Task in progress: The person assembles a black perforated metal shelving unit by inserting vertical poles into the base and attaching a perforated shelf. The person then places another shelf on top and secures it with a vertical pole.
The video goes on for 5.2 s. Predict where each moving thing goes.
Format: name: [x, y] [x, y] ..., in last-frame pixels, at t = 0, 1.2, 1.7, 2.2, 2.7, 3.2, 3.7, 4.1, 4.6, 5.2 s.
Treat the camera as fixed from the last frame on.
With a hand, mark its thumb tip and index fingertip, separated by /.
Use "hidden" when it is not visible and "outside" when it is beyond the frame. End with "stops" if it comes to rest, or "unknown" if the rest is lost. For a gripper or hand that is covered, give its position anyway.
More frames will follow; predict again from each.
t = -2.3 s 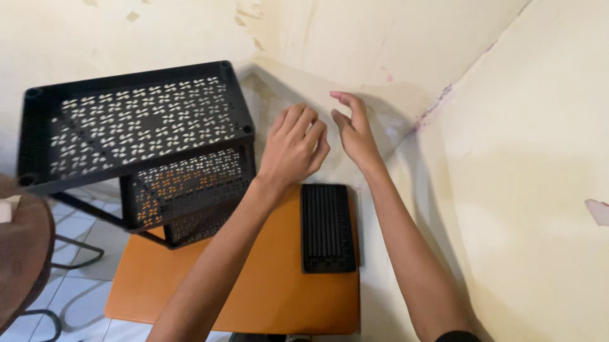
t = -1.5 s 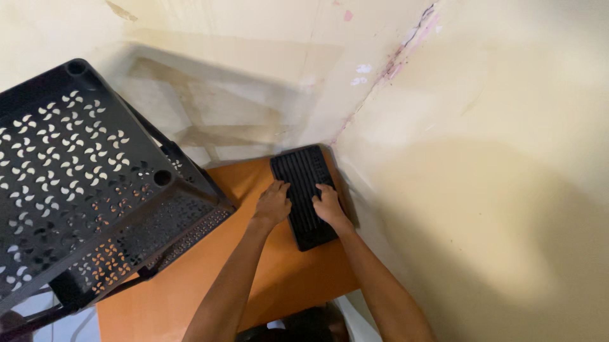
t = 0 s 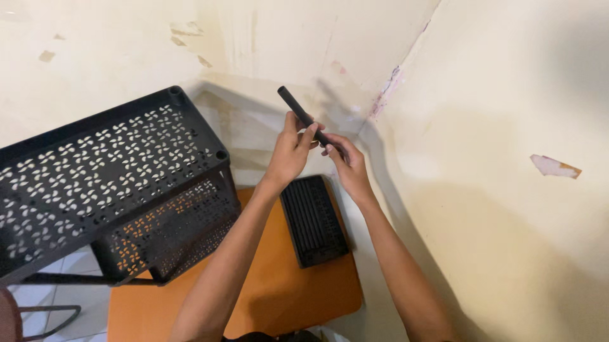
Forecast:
black pole: [304, 118] outside outside outside outside outside outside outside outside outside
black perforated shelving unit: [128, 204] [128, 204] [144, 194] [150, 196] [138, 194] [138, 197] [134, 202] [131, 202] [128, 203] [138, 199]
left hand: [314, 125]/[310, 122] outside outside outside outside outside outside outside outside outside
right hand: [328, 148]/[324, 136] [94, 135]/[67, 104] [101, 156]/[75, 115] [106, 165]/[87, 122] [97, 166]/[88, 127] [94, 167]/[87, 119] [87, 173]/[87, 118] [84, 175]/[85, 122] [82, 174]/[79, 119] [132, 147]/[124, 103]

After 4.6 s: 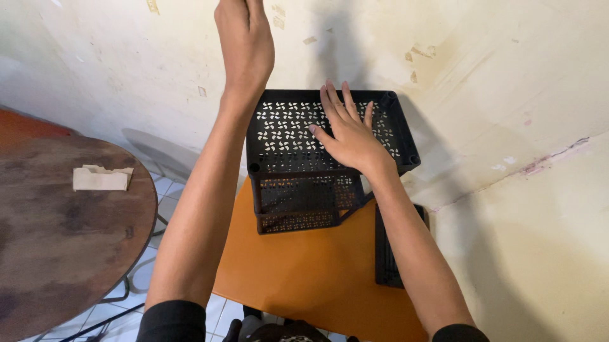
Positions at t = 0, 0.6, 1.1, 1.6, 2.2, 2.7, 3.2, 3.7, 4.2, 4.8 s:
left hand: outside/[248, 22] outside outside outside outside [262, 22]/[265, 30] [262, 76]/[259, 59] [263, 83]/[262, 62] stops
right hand: [311, 127]/[325, 86] [353, 122]/[356, 86] [367, 114]/[370, 86] [364, 116]/[368, 89] [363, 116]/[367, 90] [365, 113]/[367, 87] [365, 115]/[368, 87] [323, 135]/[327, 101] stops

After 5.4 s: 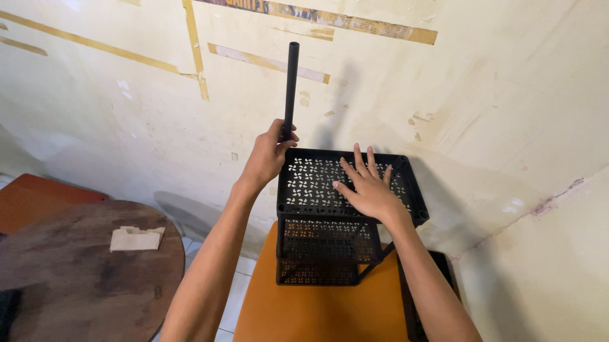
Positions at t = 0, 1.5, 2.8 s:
left hand: [290, 140]/[292, 129] [288, 129]/[289, 110] [287, 128]/[287, 108]
right hand: [335, 184]/[343, 161] [328, 177]/[340, 154] [355, 174]/[366, 145]

